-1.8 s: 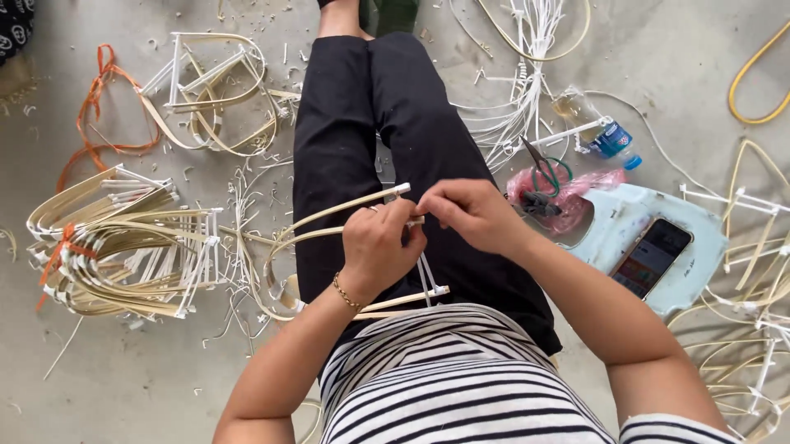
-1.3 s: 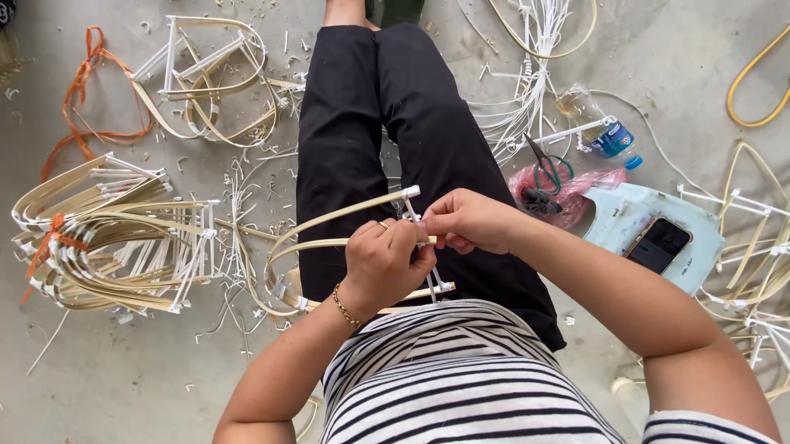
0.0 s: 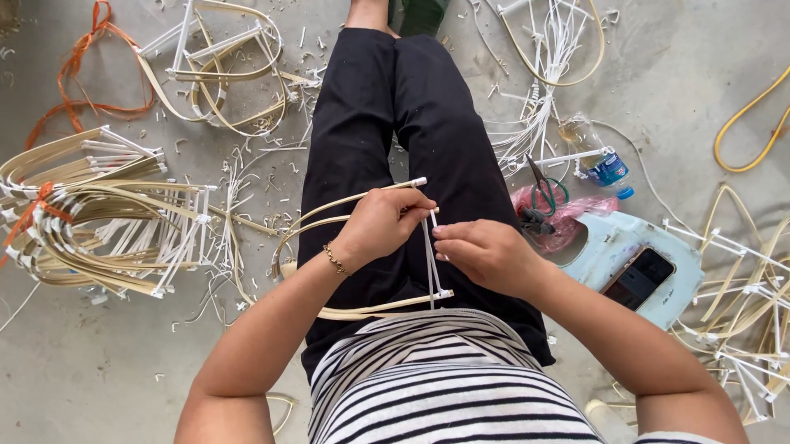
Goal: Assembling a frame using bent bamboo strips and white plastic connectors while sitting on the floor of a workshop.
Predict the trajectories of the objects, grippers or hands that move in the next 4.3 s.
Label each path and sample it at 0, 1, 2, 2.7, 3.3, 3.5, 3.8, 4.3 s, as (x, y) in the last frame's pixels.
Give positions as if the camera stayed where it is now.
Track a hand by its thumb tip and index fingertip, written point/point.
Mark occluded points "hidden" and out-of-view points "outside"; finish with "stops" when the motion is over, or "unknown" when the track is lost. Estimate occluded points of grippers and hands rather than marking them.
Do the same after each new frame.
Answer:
left hand: (426, 211)/(431, 204) (426, 220)/(426, 215) (438, 261)/(435, 255) (435, 259)/(432, 252) (421, 233)/(429, 227) (427, 240)/(430, 232) (431, 236)/(424, 228) (432, 241)/(430, 237)
right hand: (444, 255)/(441, 245) (441, 264)/(440, 255) (446, 218)/(429, 228) (442, 233)/(436, 240) (443, 243)/(445, 231) (441, 240)/(441, 226) (441, 234)/(440, 221) (446, 227)/(438, 217)

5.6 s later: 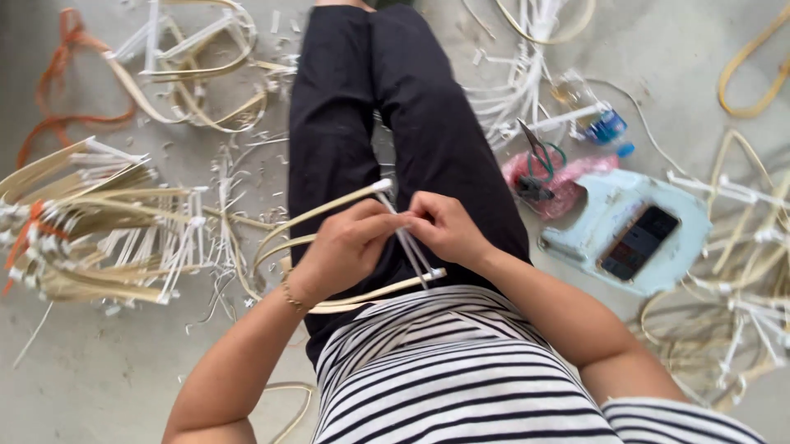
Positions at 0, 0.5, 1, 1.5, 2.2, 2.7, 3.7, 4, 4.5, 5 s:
bent bamboo frame with white bindings: (349, 250) (356, 236) (343, 218) (337, 240) (326, 250) (305, 313) (333, 279) (334, 274) (333, 269) (332, 268)
green-handled scissors: (539, 152) (531, 154) (541, 145) (454, 192) (529, 167) stops
left hand: (386, 234)/(408, 220) (369, 203)/(384, 182) (365, 181)/(377, 167) (367, 186)/(372, 174) (329, 166)/(336, 150) (348, 201)/(359, 191) (401, 248)/(391, 228) (402, 245)/(395, 229) (399, 240)/(389, 229) (393, 230)/(379, 224)
right hand: (404, 224)/(412, 227) (533, 164)/(538, 148) (542, 155)/(550, 132) (442, 214)/(436, 176) (536, 181)/(539, 148) (355, 301)/(358, 286) (412, 243)/(411, 221) (415, 228)/(415, 216) (516, 158)/(505, 161) (394, 239)/(385, 229)

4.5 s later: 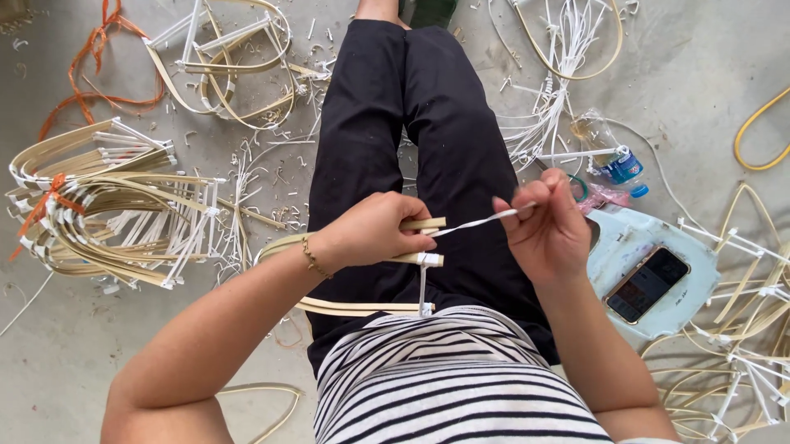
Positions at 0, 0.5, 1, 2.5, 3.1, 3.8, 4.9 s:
bent bamboo frame with white bindings: (360, 266) (360, 266) (360, 269) (372, 272) (362, 273) (365, 270) (335, 273)
left hand: (431, 248)/(421, 236) (427, 237)/(413, 230) (419, 234)/(432, 216) (427, 242)/(437, 228) (411, 219)/(419, 213) (411, 220)/(416, 214) (395, 236)/(398, 227)
right hand: (563, 184)/(553, 186) (426, 246)/(418, 235) (431, 245)/(427, 245) (453, 214)/(441, 203) (430, 234)/(426, 219) (437, 276)/(426, 265) (399, 187)/(393, 210)

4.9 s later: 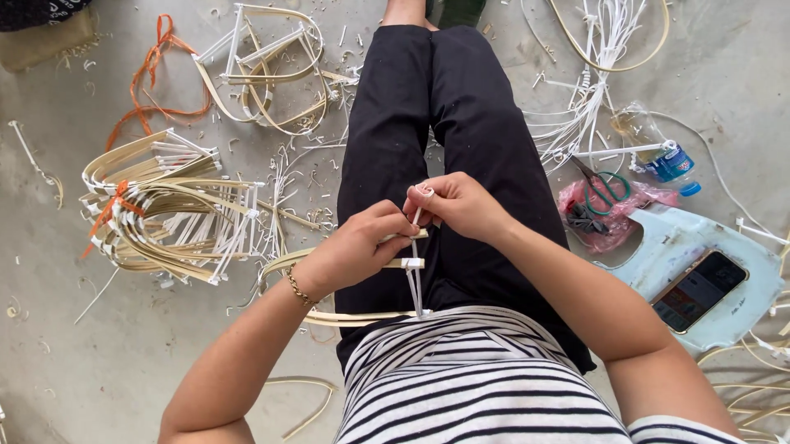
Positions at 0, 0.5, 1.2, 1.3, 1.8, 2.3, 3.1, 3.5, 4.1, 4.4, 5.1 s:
bent bamboo frame with white bindings: (352, 279) (348, 279) (348, 281) (345, 282) (347, 286) (352, 289) (350, 293) (342, 302) stops
left hand: (409, 241)/(412, 232) (409, 224)/(415, 217) (398, 227)/(388, 225) (399, 232)/(389, 231) (412, 252)/(404, 244) (416, 243)/(411, 233) (403, 237)/(406, 238) (398, 270)/(392, 263) (400, 269)/(390, 258) (397, 249)/(398, 246) (407, 254)/(397, 251)
right hand: (414, 191)/(410, 214) (453, 246)/(432, 239) (445, 261)/(413, 233) (439, 262)/(413, 223) (427, 230)/(415, 241) (418, 205)/(413, 209) (435, 277)/(416, 262) (422, 261)/(408, 267) (410, 264)/(407, 260) (440, 265)/(425, 252) (421, 245)/(408, 230)

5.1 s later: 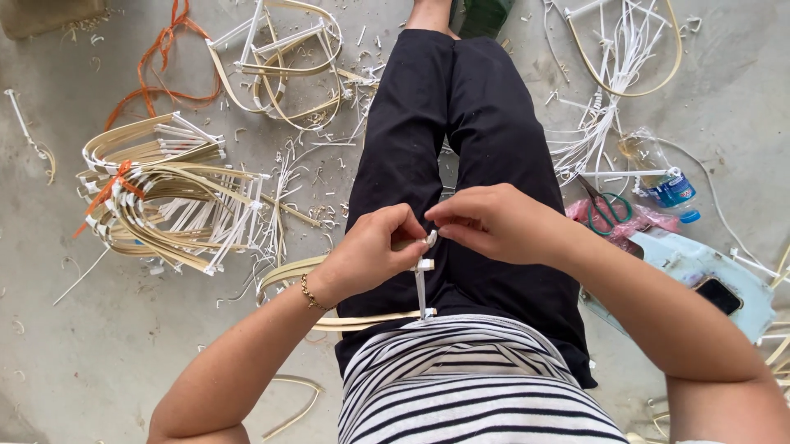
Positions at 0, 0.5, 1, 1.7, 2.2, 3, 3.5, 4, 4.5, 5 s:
bent bamboo frame with white bindings: (352, 286) (358, 284) (361, 282) (361, 284) (373, 276) (395, 234) (356, 240) (354, 265) (348, 269) (420, 242)
green-handled scissors: (601, 206) (601, 206) (601, 206) (601, 206) (601, 206) (588, 208) (563, 194) (540, 194) (538, 192) (550, 194)
left hand: (427, 247)/(416, 243) (422, 244)/(422, 237) (420, 238)/(431, 227) (414, 236)/(423, 229) (400, 244)/(415, 220) (454, 151)/(469, 145) (468, 178)/(481, 191) (462, 196)/(476, 217) (453, 204)/(472, 223) (494, 191)/(515, 217)
right hand: (443, 238)/(430, 222) (438, 228)/(431, 221) (432, 248)/(418, 232) (420, 247)/(419, 251) (514, 208)/(501, 213) (596, 220)/(598, 201) (543, 199)/(562, 163) (526, 208)/(523, 175) (513, 197)/(515, 168) (514, 198)/(532, 170)

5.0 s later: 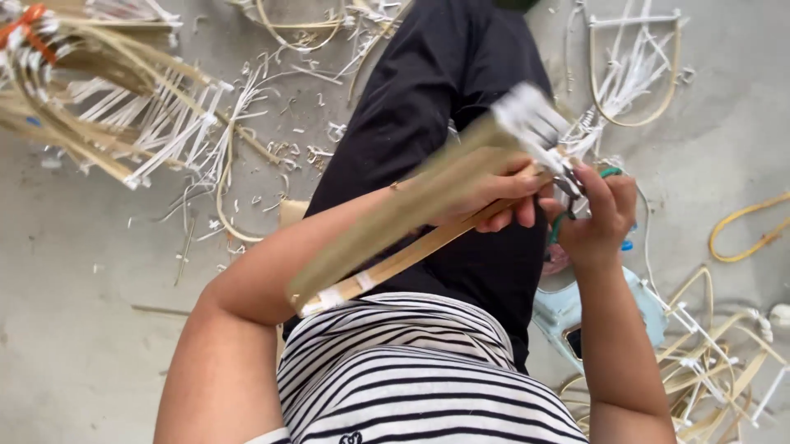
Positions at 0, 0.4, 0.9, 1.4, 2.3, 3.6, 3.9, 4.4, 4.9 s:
bent bamboo frame with white bindings: (432, 210) (416, 230) (427, 232) (425, 263) (461, 218) (440, 271) (432, 290) (403, 292) (439, 186)
green-handled scissors: (576, 195) (595, 192) (573, 206) stops
red-handled pruning shears: (557, 223) (557, 223) (557, 223) (557, 223) (557, 223) (556, 249) (539, 244) (511, 235) (572, 187)
left hand: (528, 178)/(536, 208) (521, 182)/(532, 199) (509, 221)/(502, 220) (511, 295)/(501, 287) (466, 226)/(494, 187) (504, 197)/(520, 201) (496, 201)/(507, 206) (476, 203)/(487, 208) (425, 90)/(432, 67)
right hand: (546, 189)/(581, 167) (566, 191)/(593, 166) (550, 216)/(544, 219) (514, 292)/(524, 313) (544, 253)/(540, 253) (545, 305)/(545, 253) (527, 306)/(529, 228) (505, 280)/(501, 240) (521, 227)/(529, 200)

